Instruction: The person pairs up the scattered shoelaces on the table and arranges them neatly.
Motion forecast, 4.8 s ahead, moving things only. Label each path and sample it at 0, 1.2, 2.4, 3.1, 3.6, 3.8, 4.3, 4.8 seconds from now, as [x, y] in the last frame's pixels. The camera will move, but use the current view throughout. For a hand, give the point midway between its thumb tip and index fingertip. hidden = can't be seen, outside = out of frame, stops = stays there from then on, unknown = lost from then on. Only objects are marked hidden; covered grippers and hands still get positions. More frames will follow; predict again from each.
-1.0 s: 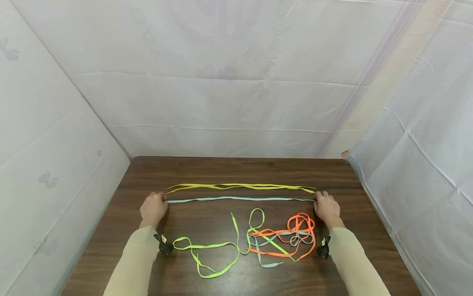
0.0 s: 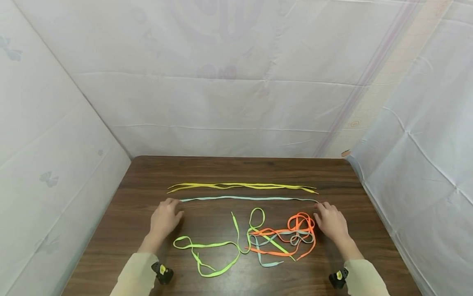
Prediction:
light blue shoelace: [276, 234] [276, 234] [276, 234] [276, 234] [276, 234] [277, 234] [277, 232] [274, 224]
left hand: [175, 209] [248, 240] [274, 267] [276, 264] [274, 260] [269, 253] [238, 231] [215, 220]
right hand: [309, 212] [300, 220] [290, 230] [292, 233] [293, 231] [295, 228] [301, 224] [304, 223]

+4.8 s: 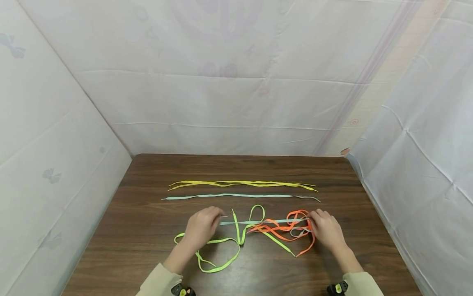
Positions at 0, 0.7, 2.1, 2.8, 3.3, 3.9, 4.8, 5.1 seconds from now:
light blue shoelace: [273, 221] [266, 217] [250, 218] [250, 219] [248, 219] [246, 221] [240, 214] [239, 212]
left hand: [216, 217] [187, 209] [164, 210] [160, 210] [157, 210] [154, 213] [152, 219] [149, 218]
right hand: [304, 220] [305, 220] [293, 221] [256, 222] [248, 222] [249, 223] [261, 216] [269, 213]

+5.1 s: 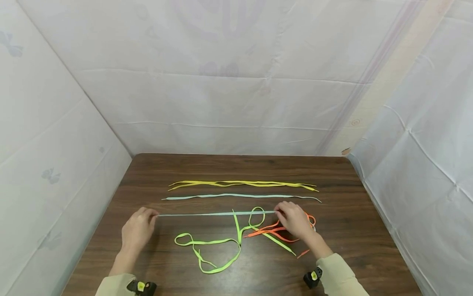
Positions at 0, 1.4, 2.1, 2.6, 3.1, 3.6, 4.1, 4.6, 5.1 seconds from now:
light blue shoelace: [239, 213] [233, 213] [235, 213] [237, 207] [240, 200] stops
left hand: [149, 218] [139, 214] [138, 215] [145, 210] [150, 202] [154, 198] [158, 197] [160, 202] [157, 203]
right hand: [269, 214] [305, 216] [318, 215] [318, 209] [317, 200] [315, 196] [315, 198] [313, 202] [312, 203]

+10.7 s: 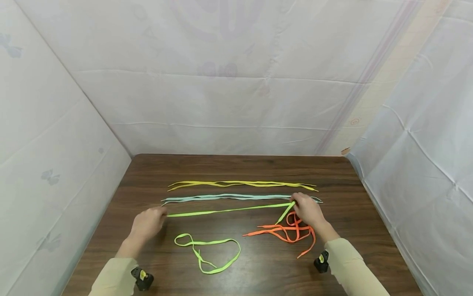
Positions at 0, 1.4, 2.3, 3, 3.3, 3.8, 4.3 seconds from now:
left hand: [159, 217] [160, 209] [159, 214] [163, 214] [169, 220] [176, 235] [177, 245]
right hand: [287, 203] [311, 208] [312, 210] [309, 208] [298, 205] [273, 210] [247, 225]

